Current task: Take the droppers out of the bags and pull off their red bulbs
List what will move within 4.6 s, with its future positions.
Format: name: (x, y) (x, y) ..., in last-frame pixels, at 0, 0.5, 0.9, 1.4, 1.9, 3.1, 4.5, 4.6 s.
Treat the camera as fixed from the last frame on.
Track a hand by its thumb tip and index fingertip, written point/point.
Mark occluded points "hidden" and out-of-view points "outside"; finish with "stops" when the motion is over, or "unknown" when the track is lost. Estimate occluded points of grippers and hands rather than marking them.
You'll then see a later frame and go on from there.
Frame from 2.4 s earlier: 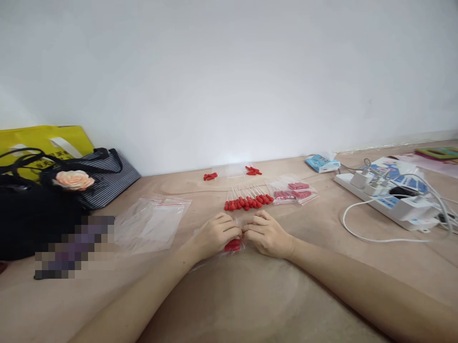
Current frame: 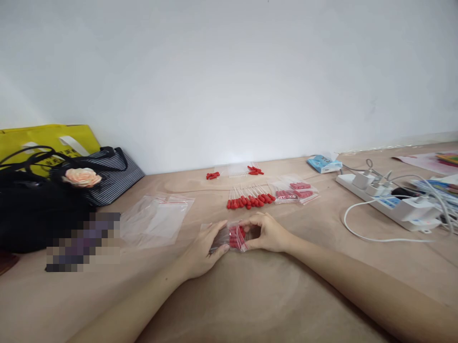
bunch of red-bulb droppers: (236, 232) (238, 231) (241, 233) (269, 205) (242, 223) (232, 224) (241, 201) (241, 200)
left hand: (226, 246)/(228, 223) (227, 243)/(230, 224) (226, 243)/(230, 226) (222, 244)/(226, 226) (241, 213)/(245, 217) (222, 207)/(216, 207) (221, 218)/(217, 214) (228, 228)/(227, 222)
right hand: (242, 252)/(238, 229) (240, 250)/(244, 241) (239, 245)/(237, 236) (272, 206)/(274, 199) (252, 232)/(241, 229) (246, 225)/(237, 223) (247, 202)/(235, 203) (255, 207)/(242, 207)

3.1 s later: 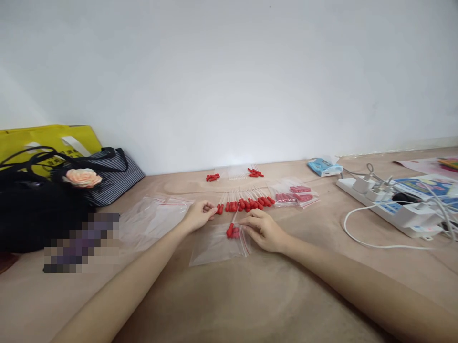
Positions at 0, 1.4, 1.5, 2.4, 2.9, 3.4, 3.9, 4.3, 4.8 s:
clear zip bag: (220, 245) (220, 245) (221, 244) (249, 226) (248, 237) (245, 238) (245, 233) stops
bunch of red-bulb droppers: (231, 228) (240, 204) stops
bunch of red-bulb droppers: (233, 234) (233, 234) (233, 234) (243, 211) (237, 232) (229, 233) (197, 218) (192, 197) (214, 208)
left hand: (221, 210)/(216, 209) (220, 221)/(216, 217) (227, 231)/(226, 225) (229, 222)/(233, 225) (232, 243)/(234, 229) (229, 240)/(232, 234) (194, 219)/(195, 216) (194, 201)/(196, 195) (212, 217)/(218, 200)
right hand: (245, 228)/(236, 226) (247, 205)/(234, 206) (254, 210)/(242, 210) (261, 217)/(257, 224) (256, 229)/(256, 228) stops

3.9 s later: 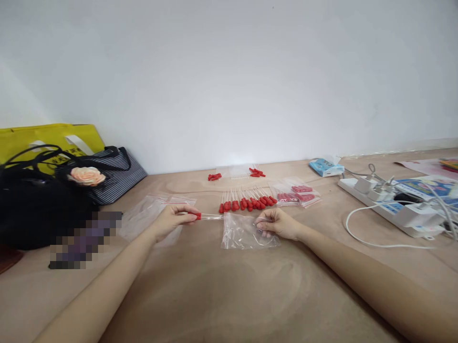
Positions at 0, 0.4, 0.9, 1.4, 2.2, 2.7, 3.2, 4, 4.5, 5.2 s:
clear zip bag: (248, 232) (249, 232) (250, 232) (249, 237) (152, 214) (150, 219) (156, 221) stops
clear zip bag: (297, 191) (297, 191) (297, 191) (297, 191) (297, 191) (296, 190) (295, 191) (240, 227) (234, 239) (235, 246)
bunch of red-bulb droppers: (200, 216) (195, 196) (217, 207) stops
left hand: (197, 218)/(198, 215) (197, 200)/(199, 194) (214, 216)/(220, 199) (213, 213)/(214, 205) (153, 221)/(153, 220) (169, 227)/(172, 214) (242, 247)/(247, 234) (217, 223)/(218, 210) (244, 248)/(247, 227) (242, 234)/(247, 239)
right hand: (256, 228)/(258, 226) (255, 228)/(258, 226) (255, 228)/(258, 227) (255, 230)/(256, 228) (275, 201)/(272, 200) (297, 191)/(308, 194) (299, 193)/(301, 188) (258, 205)/(262, 213) (246, 240)/(245, 230) (243, 243)/(248, 224)

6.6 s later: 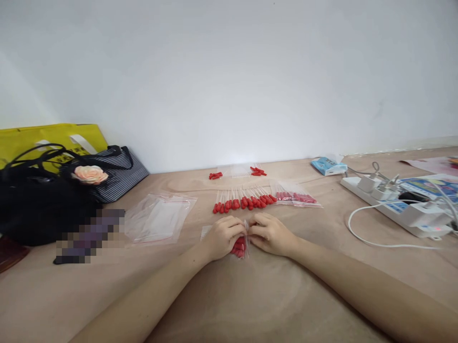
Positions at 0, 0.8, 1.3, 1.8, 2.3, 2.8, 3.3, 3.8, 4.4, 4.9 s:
clear zip bag: (233, 244) (233, 239) (244, 238) (255, 235) (251, 237) (255, 231) stops
bunch of red-bulb droppers: hidden hidden (240, 216) (244, 228) (236, 232) (216, 227) (176, 206) (205, 208) stops
bunch of red-bulb droppers: hidden hidden (234, 229) (244, 244) (239, 248) (244, 239) stops
left hand: (242, 231)/(246, 238) (234, 226)/(240, 231) (229, 211)/(227, 218) (234, 235)/(234, 224) (240, 235)/(239, 227) (216, 227)/(215, 224) (175, 209)/(171, 205) (203, 213)/(209, 213) (211, 218)/(208, 205) (213, 213)/(214, 209)
right hand: (250, 236)/(249, 239) (252, 236)/(250, 238) (242, 254)/(235, 235) (259, 233)/(253, 230) (253, 237)/(245, 234) (261, 227)/(258, 226) stops

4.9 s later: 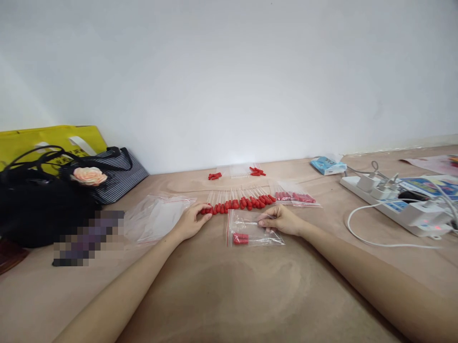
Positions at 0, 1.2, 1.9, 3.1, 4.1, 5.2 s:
clear zip bag: (253, 230) (250, 235) (250, 235) (246, 234) (244, 232) (243, 247)
bunch of red-bulb droppers: (243, 239) (246, 245) (245, 245) (216, 239) hidden (205, 208)
left hand: (211, 214)/(213, 209) (243, 248)/(248, 249) (240, 256)/(243, 247) (219, 246)/(218, 244) unknown
right hand: (258, 226)/(256, 225) (257, 231)/(255, 230) (255, 228)/(255, 229) (255, 227)/(256, 227) (253, 227)/(247, 220) (254, 230)/(248, 221)

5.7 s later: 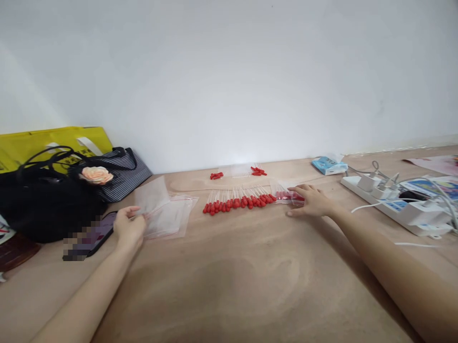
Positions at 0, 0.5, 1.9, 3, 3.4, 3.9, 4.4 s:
clear zip bag: (191, 226) (153, 214) (159, 216) stops
clear zip bag: (293, 195) (290, 193) (252, 231) (255, 240) (259, 243) (261, 249) (260, 250)
right hand: (288, 211)/(288, 190) (296, 200)/(296, 200) (241, 221)/(245, 222) (243, 228)/(236, 222) (241, 230)/(237, 233) stops

